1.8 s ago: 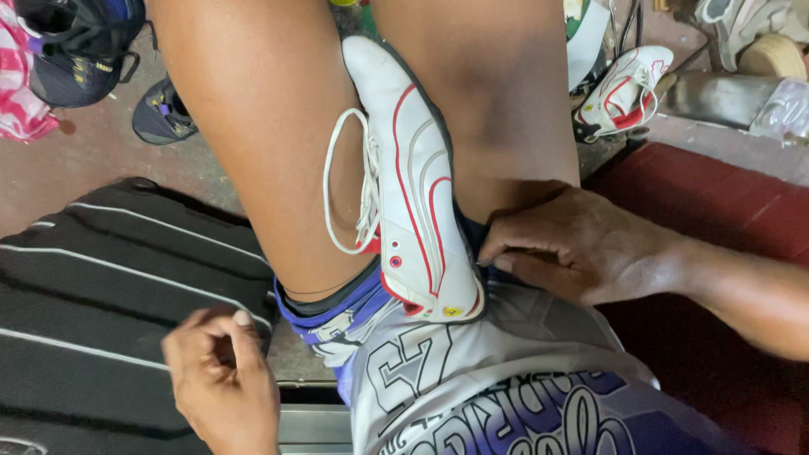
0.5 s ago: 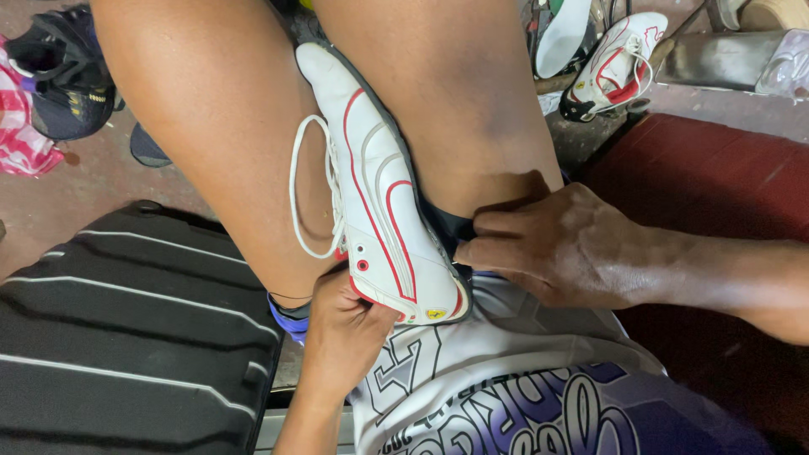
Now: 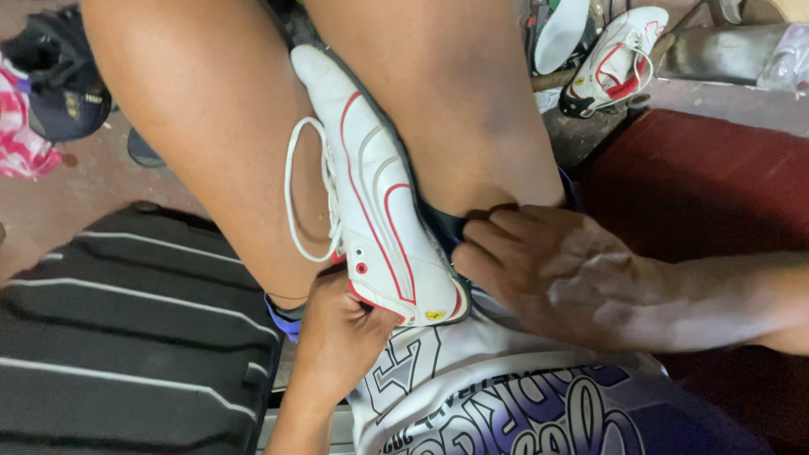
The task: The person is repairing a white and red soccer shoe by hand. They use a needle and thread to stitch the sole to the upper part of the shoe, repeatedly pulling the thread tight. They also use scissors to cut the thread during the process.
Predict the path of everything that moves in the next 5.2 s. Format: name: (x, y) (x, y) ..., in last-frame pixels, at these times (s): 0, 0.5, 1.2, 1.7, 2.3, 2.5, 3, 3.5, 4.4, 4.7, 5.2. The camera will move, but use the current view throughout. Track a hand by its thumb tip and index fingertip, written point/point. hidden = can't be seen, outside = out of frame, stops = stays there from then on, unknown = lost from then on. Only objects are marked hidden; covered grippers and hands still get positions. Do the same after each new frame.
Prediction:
white and red soccer shoe: (378, 200) (381, 207) (367, 197) (366, 204) (374, 199) (376, 200) (372, 198) (364, 191) (362, 192) (363, 193) (381, 204)
stitching awl with brass handle: hidden (488, 257) (502, 254) (502, 280) (498, 273) (473, 317) (488, 294) (502, 311) hidden hidden (516, 245)
black stitching thread: hidden hidden (457, 265) (416, 285) (397, 291) (396, 293) (398, 296) (464, 323) (489, 151) (462, 124) (409, 75)
left hand: (399, 299)/(401, 296) (403, 306)/(409, 298) (474, 316)/(447, 288) (395, 298)/(386, 285) (326, 299)/(327, 274) (321, 302)/(325, 283) (333, 307)/(340, 295) (459, 330)/(444, 241) (472, 322)/(411, 203) (474, 319)/(409, 198) (353, 306)/(356, 293)
right hand: (483, 280)/(482, 260) (483, 284)/(524, 248) (500, 281)/(548, 246) (469, 291)/(452, 263) (472, 278)/(462, 260) (460, 290)/(437, 261) (477, 303)/(469, 289) (502, 342)/(509, 343) (602, 112)/(600, 60) (489, 269)/(454, 234) (496, 278)/(465, 221)

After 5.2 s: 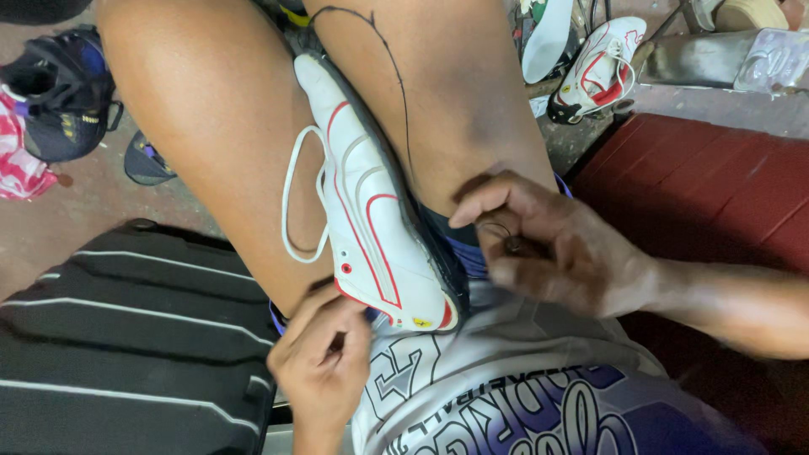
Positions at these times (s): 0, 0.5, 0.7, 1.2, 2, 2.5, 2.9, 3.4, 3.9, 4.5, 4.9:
white and red soccer shoe: (379, 209) (376, 217) (374, 215) (376, 212) (367, 208) (373, 212) (375, 210) (380, 210) (380, 214) (375, 212) (354, 202)
stitching awl with brass handle: (511, 243) (483, 263) (481, 260) (482, 264) (474, 263) (470, 266) (466, 269) (522, 248) (501, 252) (476, 248) (607, 130)
black stitching thread: (399, 82) (391, 88) (381, 87) (388, 89) (435, 264) (431, 216) (428, 176) (446, 166) (436, 218) (459, 178) (472, 155)
left hand: (355, 310)/(357, 296) (399, 315)/(393, 300) (410, 308)/(408, 302) (274, 334)/(268, 381) (389, 305)/(362, 330) (385, 302)/(377, 306) (388, 302)/(371, 321) (401, 314)/(400, 290) (410, 314)/(404, 300) (440, 310)/(419, 288) (382, 330)/(370, 278)
right hand: (493, 277)/(460, 221) (446, 328)/(425, 229) (445, 326)/(424, 229) (438, 323)/(421, 235) (437, 321)/(415, 229) (503, 293)/(450, 190) (472, 283)/(475, 265) (517, 269)/(530, 264) (469, 275)/(487, 283) (446, 267)/(463, 265) (655, 101)/(575, 111)

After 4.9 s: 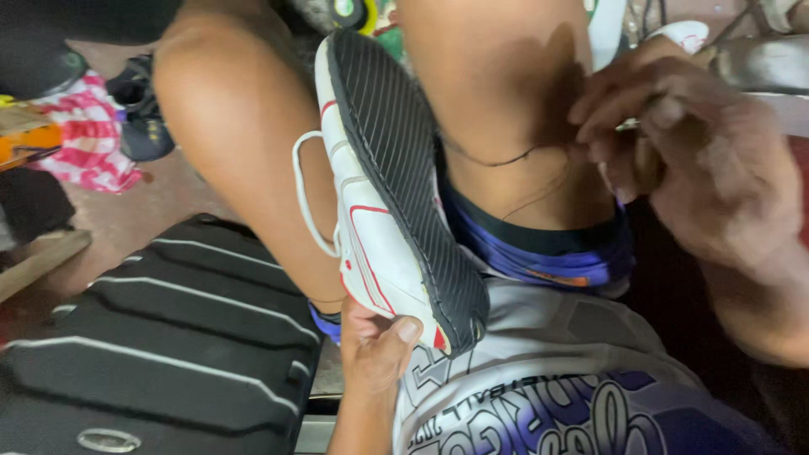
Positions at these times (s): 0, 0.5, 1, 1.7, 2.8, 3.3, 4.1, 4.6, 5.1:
white and red soccer shoe: (392, 202) (388, 188) (400, 193) (418, 203) (436, 213) (422, 213) (408, 218) (409, 212) (410, 219)
stitching awl with brass handle: (638, 139) (451, 311) (470, 306) hidden hidden hidden hidden hidden (505, 283)
left hand: (412, 324)/(403, 274) (397, 329)/(400, 276) (430, 324)/(428, 292) (466, 318)/(465, 306) (409, 321)/(392, 310) (414, 306)/(420, 313) (427, 316)/(435, 306) (422, 319)/(424, 309) (427, 326)/(429, 312)
right hand: (688, 111)/(608, 121) (516, 319)/(470, 309) (528, 322)/(479, 294) (506, 294)/(514, 285) (534, 284)/(523, 280) (518, 283)/(511, 284) (525, 303)/(502, 287) (527, 299)/(512, 275) (500, 305)/(544, 282)

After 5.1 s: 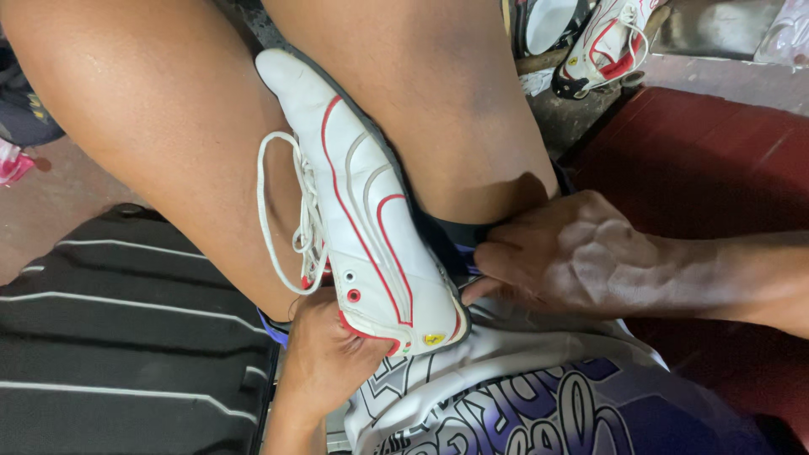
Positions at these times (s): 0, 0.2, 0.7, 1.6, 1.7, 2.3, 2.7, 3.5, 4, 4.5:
white and red soccer shoe: (368, 212) (365, 216) (353, 218) (350, 219) (351, 219) (350, 217) (355, 207) (350, 207) (349, 209) (346, 215)
stitching awl with brass handle: (474, 278) (488, 271) (471, 280) (440, 297) (440, 310) (509, 303) (484, 302) (471, 302) (462, 302) (523, 161)
black stitching thread: hidden hidden hidden (393, 331) (398, 335) (444, 309) (432, 318) (432, 310) (432, 305) (433, 272)
left hand: (394, 325)/(396, 310) (392, 327)/(400, 308) (319, 332)/(309, 315) (365, 350)/(349, 326) (361, 359)/(342, 327) (389, 331)/(392, 291) (463, 351)/(436, 252) (469, 331)/(430, 252) (485, 342)/(415, 237) (485, 337)/(401, 219)
right hand: (470, 303)/(515, 274) (475, 304)/(534, 257) (527, 259)/(546, 216) (452, 283)/(428, 258) (447, 291)/(434, 275) (516, 349)/(513, 343) (474, 354)/(471, 318) (513, 236)/(523, 196) (452, 298)/(459, 282) (569, 163)/(536, 149)

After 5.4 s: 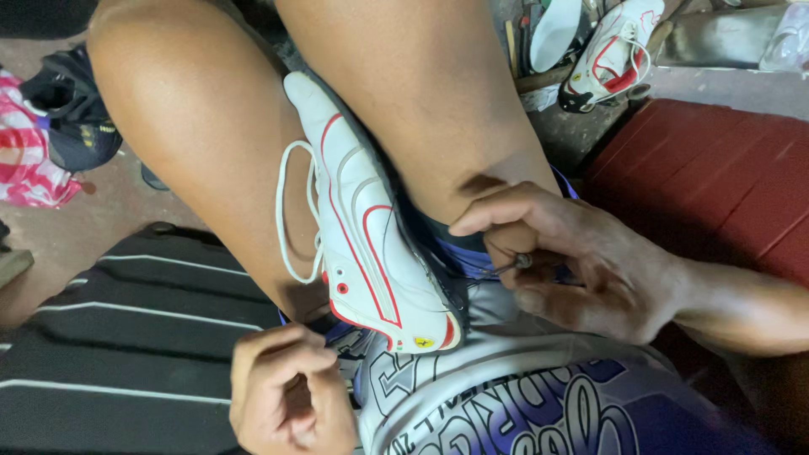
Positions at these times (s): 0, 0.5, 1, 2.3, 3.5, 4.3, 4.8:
white and red soccer shoe: (372, 221) (377, 210) (374, 208) (365, 212) (366, 214) (368, 226) (365, 236)
stitching awl with brass handle: (518, 262) (482, 270) (481, 264) hidden (525, 202) hidden hidden
black stitching thread: (436, 276) (384, 241) (387, 241) (374, 239) (450, 182) (441, 185) (437, 187)
left hand: (325, 347)/(330, 342) (397, 307)/(396, 300) (402, 310)/(401, 305) (386, 309)/(394, 304) (382, 315)/(389, 313) (404, 316)/(410, 303) (399, 312)/(398, 299)
right hand: (513, 301)/(463, 224) (451, 347)/(430, 232) (454, 338)/(429, 228) (509, 321)/(457, 198) (512, 227)/(512, 252) (480, 260)/(493, 288) (484, 208)/(494, 235)

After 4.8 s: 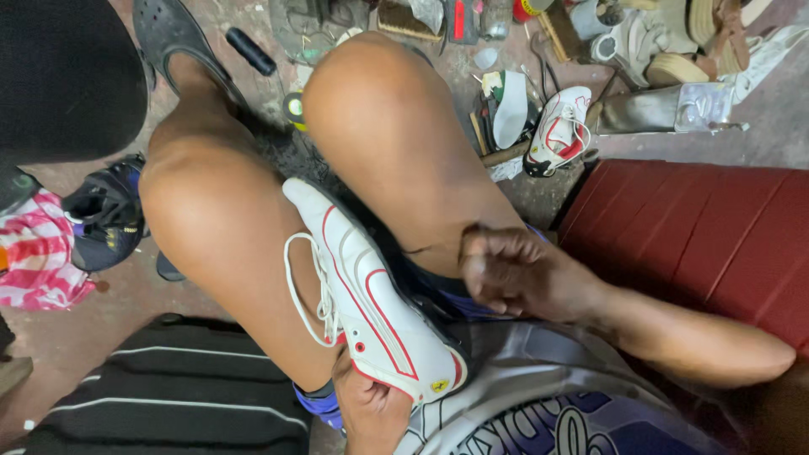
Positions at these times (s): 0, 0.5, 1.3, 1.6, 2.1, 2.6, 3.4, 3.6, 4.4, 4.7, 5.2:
white and red soccer shoe: (373, 297) (276, 222) (282, 166) (281, 162) (348, 134) (340, 122) (347, 131) (341, 151) (298, 184) (305, 189) (362, 150)
black stitching thread: (430, 249) (504, 196) hidden hidden hidden hidden hidden hidden hidden hidden hidden
metal scissors: hidden hidden hidden hidden hidden (385, 85) (385, 85) (385, 85) (392, 102) (394, 72) (423, 61)
left hand: (409, 363)/(406, 351) (293, 303)/(290, 264) (288, 220)/(304, 187) (298, 203)/(312, 171) (248, 159)/(255, 127) (333, 131)/(346, 125) (344, 139)/(357, 137) (309, 103)/(319, 104) outside/(243, 1) outside (336, 97)/(347, 93)
right hand: (471, 263)/(483, 285) (604, 79)/(580, 107) (496, 89)/(492, 104) (467, 76)/(466, 90) (450, 86)/(450, 99) (438, 103)/(436, 115) (428, 107)/(424, 116) (426, 103)/(422, 111) (376, 98)/(397, 95) (405, 80)/(390, 86) (420, 73)/(416, 77)

